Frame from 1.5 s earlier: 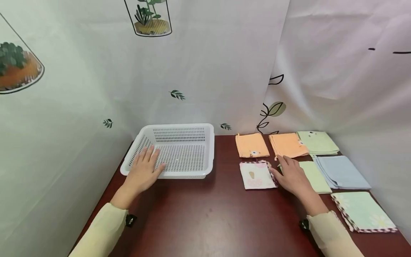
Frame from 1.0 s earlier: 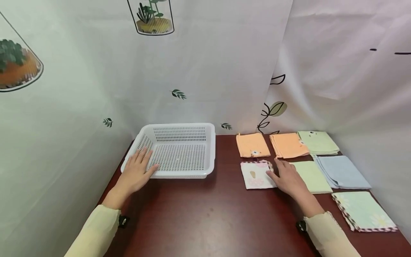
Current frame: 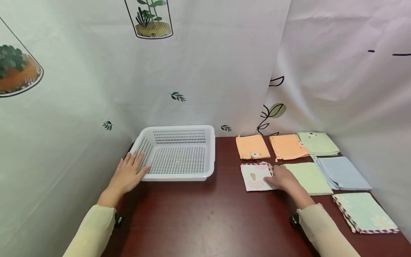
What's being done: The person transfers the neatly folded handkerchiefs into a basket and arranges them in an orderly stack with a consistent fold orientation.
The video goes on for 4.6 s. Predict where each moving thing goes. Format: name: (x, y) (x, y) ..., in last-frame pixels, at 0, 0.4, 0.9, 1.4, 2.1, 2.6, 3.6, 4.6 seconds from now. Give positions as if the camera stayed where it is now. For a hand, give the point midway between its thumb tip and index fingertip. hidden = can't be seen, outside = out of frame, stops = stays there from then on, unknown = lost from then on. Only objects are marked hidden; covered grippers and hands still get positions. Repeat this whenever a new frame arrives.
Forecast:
white handkerchief with checkered trim: (258, 177) (258, 177) (258, 177) (258, 176) (260, 172) (259, 165) (251, 155) (236, 145)
right hand: (270, 177) (268, 180) (270, 178) (271, 175) (267, 167) (265, 161) (258, 148) (242, 139)

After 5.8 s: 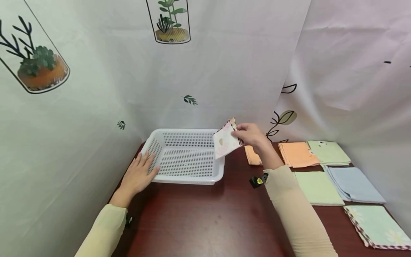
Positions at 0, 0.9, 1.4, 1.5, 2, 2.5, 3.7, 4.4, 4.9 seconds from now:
white handkerchief with checkered trim: (226, 140) (208, 140) (201, 142) (200, 143) (194, 146) (188, 150) (179, 158) (183, 161) (184, 162)
right hand: (230, 133) (211, 133) (204, 134) (202, 135) (196, 139) (188, 145) (180, 154) (188, 152) (190, 148)

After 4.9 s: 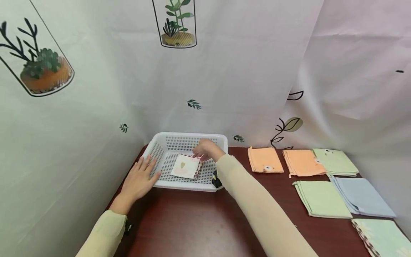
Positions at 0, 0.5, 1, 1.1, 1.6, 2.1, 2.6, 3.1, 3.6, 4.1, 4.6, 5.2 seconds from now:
right hand: (193, 153) (199, 150) (208, 144) (210, 143) (226, 138) (239, 137) (250, 137) (261, 139) (267, 142) (271, 146) (274, 151) (277, 158)

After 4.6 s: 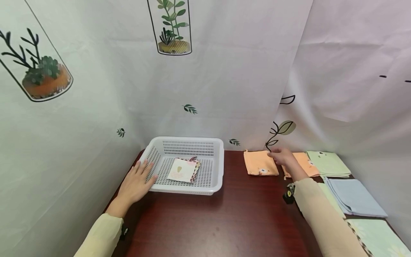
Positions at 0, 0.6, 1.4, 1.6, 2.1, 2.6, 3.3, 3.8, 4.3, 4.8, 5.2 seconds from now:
orange handkerchief with bear face: (261, 163) (261, 163) (259, 162) (258, 163) (258, 161) (261, 161) (265, 159) (266, 158) (266, 156) (265, 155) (264, 154)
right hand: (269, 153) (272, 160) (270, 167) (270, 167) (270, 162) (269, 159) (270, 154) (271, 152) (270, 151) (269, 149) (267, 147)

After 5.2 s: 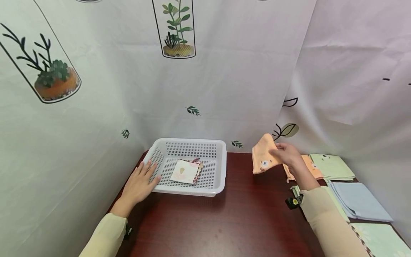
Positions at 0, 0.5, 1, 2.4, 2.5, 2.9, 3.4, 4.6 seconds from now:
orange handkerchief with bear face: (265, 155) (262, 152) (259, 150) (246, 145) (245, 144) (241, 143) (236, 142) (224, 142)
right hand: (270, 149) (267, 147) (262, 144) (250, 137) (249, 137) (245, 136) (240, 136) (226, 135)

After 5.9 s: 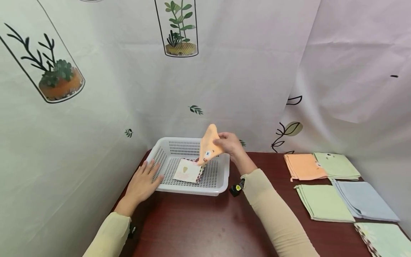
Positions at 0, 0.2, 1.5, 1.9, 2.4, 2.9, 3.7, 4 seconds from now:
orange handkerchief with bear face: (210, 146) (207, 146) (189, 155) (183, 157) (182, 161) (184, 167) (189, 170) (189, 170)
right hand: (211, 139) (208, 140) (188, 149) (182, 151) (181, 158) (190, 163) (197, 159) (200, 155)

